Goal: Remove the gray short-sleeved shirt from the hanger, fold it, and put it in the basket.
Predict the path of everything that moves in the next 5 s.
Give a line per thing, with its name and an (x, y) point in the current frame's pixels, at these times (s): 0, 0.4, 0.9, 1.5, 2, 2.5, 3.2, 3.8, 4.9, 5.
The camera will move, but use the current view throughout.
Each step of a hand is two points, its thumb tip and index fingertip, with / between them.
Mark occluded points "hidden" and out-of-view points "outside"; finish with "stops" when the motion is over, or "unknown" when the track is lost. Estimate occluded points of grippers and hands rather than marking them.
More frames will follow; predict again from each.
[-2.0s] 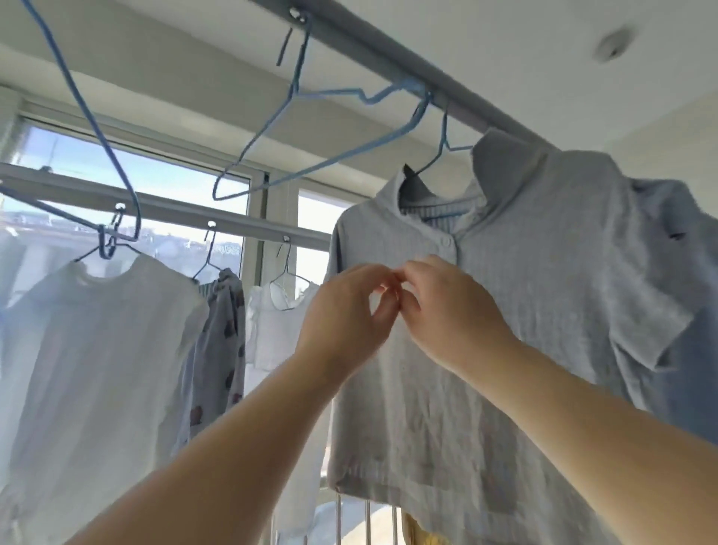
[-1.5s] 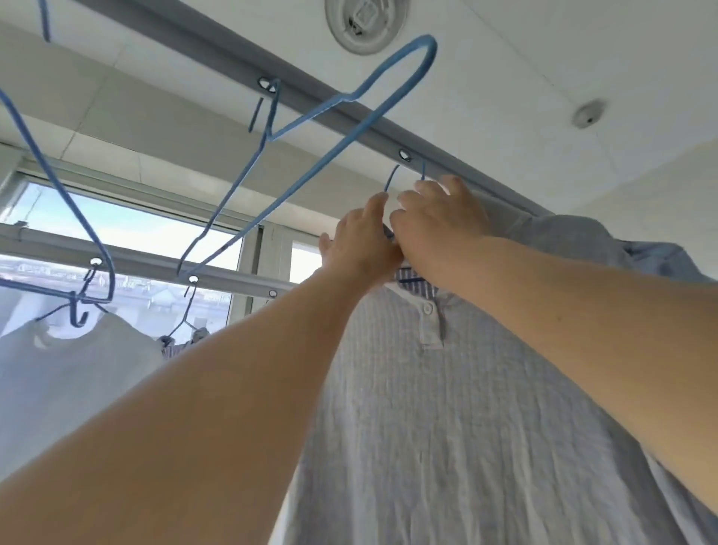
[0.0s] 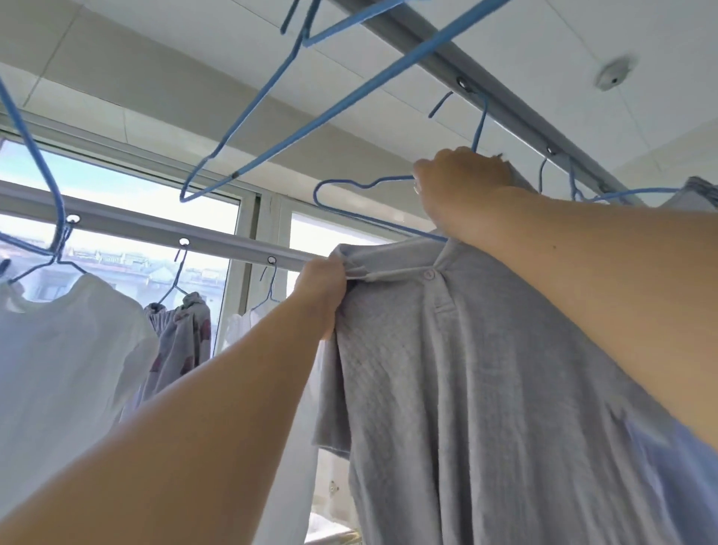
gray short-sleeved shirt: (482, 416) (457, 500) outside outside hidden hidden hidden hidden outside outside
left hand: (343, 250)/(359, 268) (380, 272)/(391, 295) (323, 524)/outside outside outside outside outside outside outside outside
right hand: (433, 178)/(428, 173) (405, 267)/(401, 265) outside/(361, 526) outside outside outside outside outside outside outside

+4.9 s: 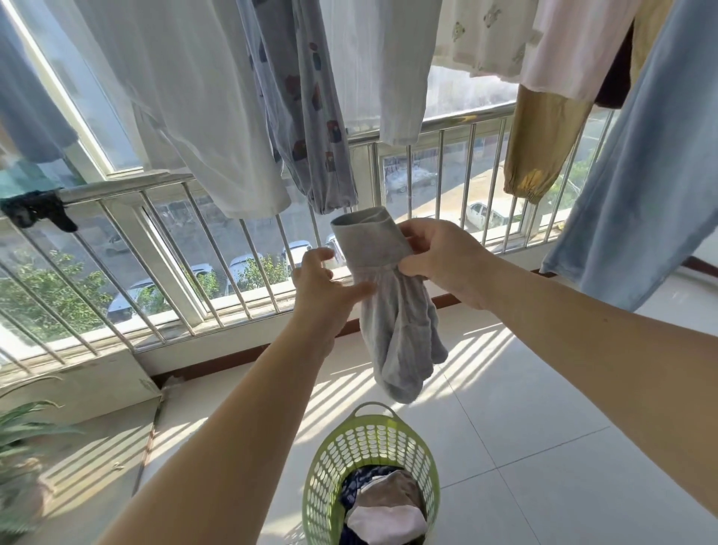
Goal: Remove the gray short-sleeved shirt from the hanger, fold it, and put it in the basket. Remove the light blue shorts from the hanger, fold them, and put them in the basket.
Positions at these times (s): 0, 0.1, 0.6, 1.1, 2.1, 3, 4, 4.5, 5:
gray short-sleeved shirt: (398, 315) (401, 321) (373, 378) (354, 376) (347, 455) (356, 497) (359, 482) (359, 482) hidden
left hand: (376, 285)/(338, 253) (390, 294)/(351, 251) (385, 307)/(383, 279) (333, 363)/(331, 343) (342, 459)/(336, 460) (339, 494)/(332, 479) (372, 439)/(376, 436) (400, 314)/(408, 309) (499, 81)/(523, 69)
right hand: (396, 266)/(380, 243) (398, 266)/(380, 245) (409, 356)/(405, 334) (384, 357)/(392, 358) (370, 452)/(370, 456) (369, 486)/(368, 474) (376, 435)/(374, 442) (395, 312)/(394, 318) (489, 82)/(473, 91)

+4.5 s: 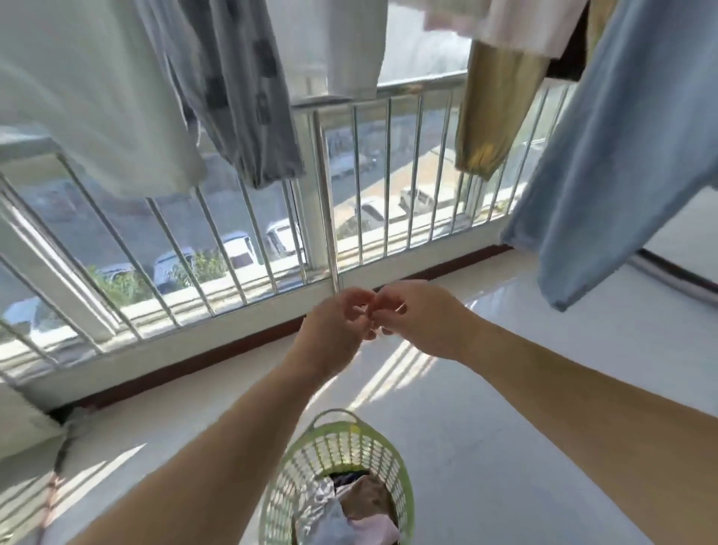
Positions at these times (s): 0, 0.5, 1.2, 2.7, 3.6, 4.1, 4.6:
light blue denim shorts: (639, 135) (639, 135) (639, 135) hidden outside (504, 147) (407, 291)
left hand: (372, 314)/(381, 306) outside unknown
right hand: (367, 312)/(366, 321) outside unknown

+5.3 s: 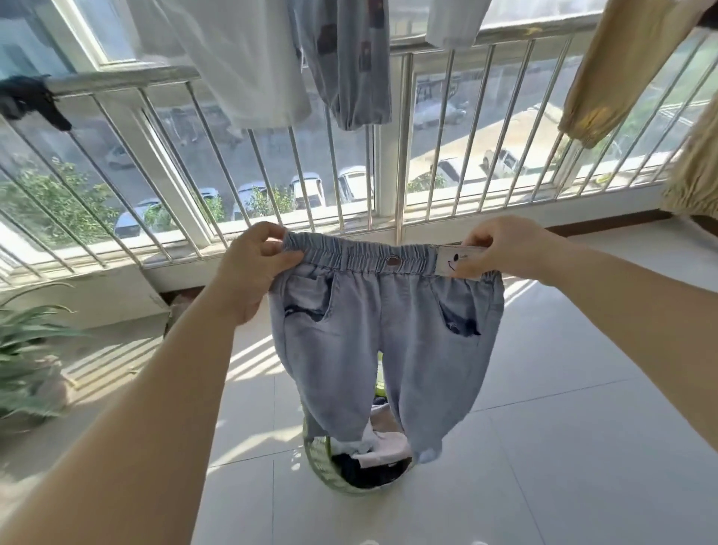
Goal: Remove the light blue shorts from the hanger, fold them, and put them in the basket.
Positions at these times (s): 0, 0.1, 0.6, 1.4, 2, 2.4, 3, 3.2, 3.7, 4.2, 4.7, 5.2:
light blue denim shorts: (384, 331) (368, 341) (327, 362) (306, 390) (310, 363) (295, 359) (335, 306) (346, 303) (326, 363) (346, 358) (365, 350) (370, 383)
left hand: (301, 255)/(292, 241) (286, 273)/(277, 260) (274, 310)/(270, 305) (288, 298)/(319, 297) (292, 304)/(288, 267) (303, 294)/(288, 250) (336, 292)/(328, 259) (347, 290)/(337, 259) (354, 384)/(350, 352) (355, 394)/(360, 365) (360, 354)/(356, 336) (362, 390)/(362, 375)
right hand: (450, 274)/(462, 266) (440, 275)/(446, 265) (390, 266)/(416, 251) (322, 299)/(327, 271) (331, 255)/(307, 224) (342, 257)/(339, 239) (377, 258)/(373, 245) (386, 259)/(379, 242) (392, 360)/(386, 344) (393, 374)/(385, 361) (389, 342)/(383, 331) (388, 382)/(382, 373)

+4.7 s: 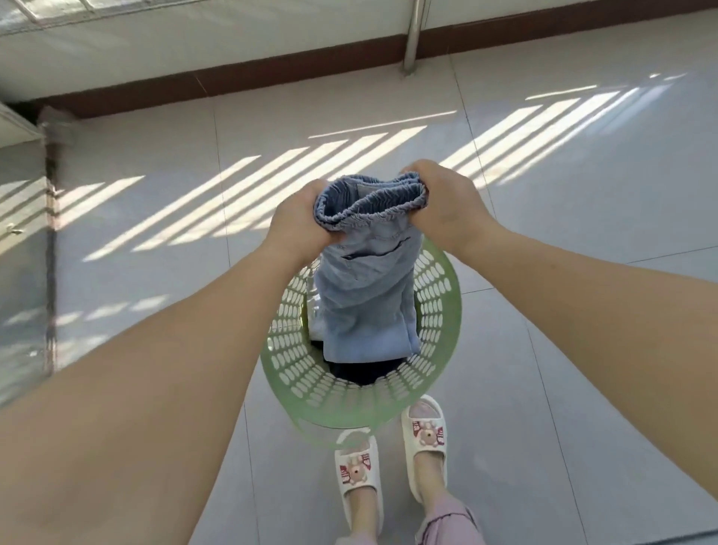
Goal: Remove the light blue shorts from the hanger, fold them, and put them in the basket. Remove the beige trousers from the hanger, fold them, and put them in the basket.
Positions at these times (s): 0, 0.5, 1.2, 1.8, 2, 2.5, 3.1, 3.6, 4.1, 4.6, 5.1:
light blue denim shorts: (368, 281) (372, 305) (369, 299) (359, 317) (359, 315) (367, 312) hidden hidden hidden hidden hidden
left hand: (350, 232)/(342, 191) (353, 278)/(353, 253) (353, 273)/(348, 248) (352, 309)/(349, 291) (350, 344)/(354, 324) (360, 365)/(360, 335) (392, 336)/(402, 318) outside unknown
right hand: (414, 207)/(401, 182) (396, 268)/(387, 252) (393, 257)/(384, 243) (388, 294)/(378, 284) (398, 325)/(380, 316) (387, 359)/(378, 336) (404, 336)/(395, 327) outside/(621, 322) unknown

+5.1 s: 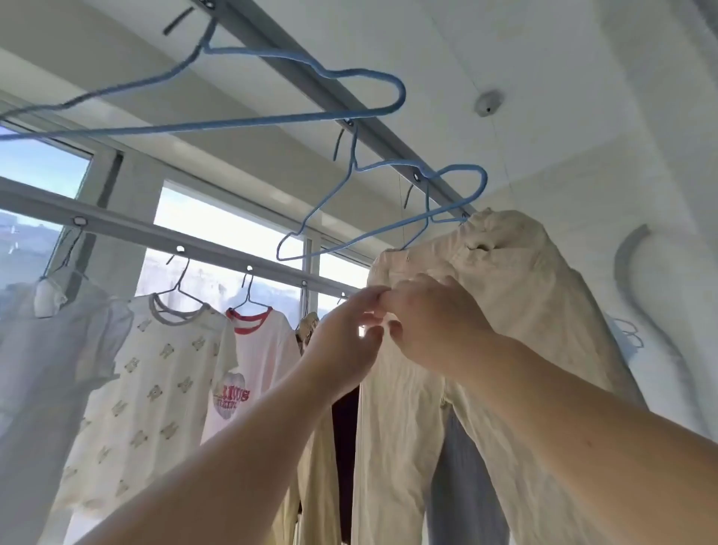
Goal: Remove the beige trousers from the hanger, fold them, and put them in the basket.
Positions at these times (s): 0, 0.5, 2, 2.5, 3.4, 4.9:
beige trousers: (471, 371) (471, 371) (459, 365) (454, 363) (450, 388) outside
left hand: (371, 327)/(394, 291) (387, 281)/(391, 248) (360, 257)/(340, 267) (340, 269)/(323, 280) (359, 294)/(349, 293) outside
right hand: (390, 310)/(368, 302) (394, 266)/(382, 253) (389, 244)/(402, 249) (383, 247)/(396, 253) (394, 279)/(387, 265) outside

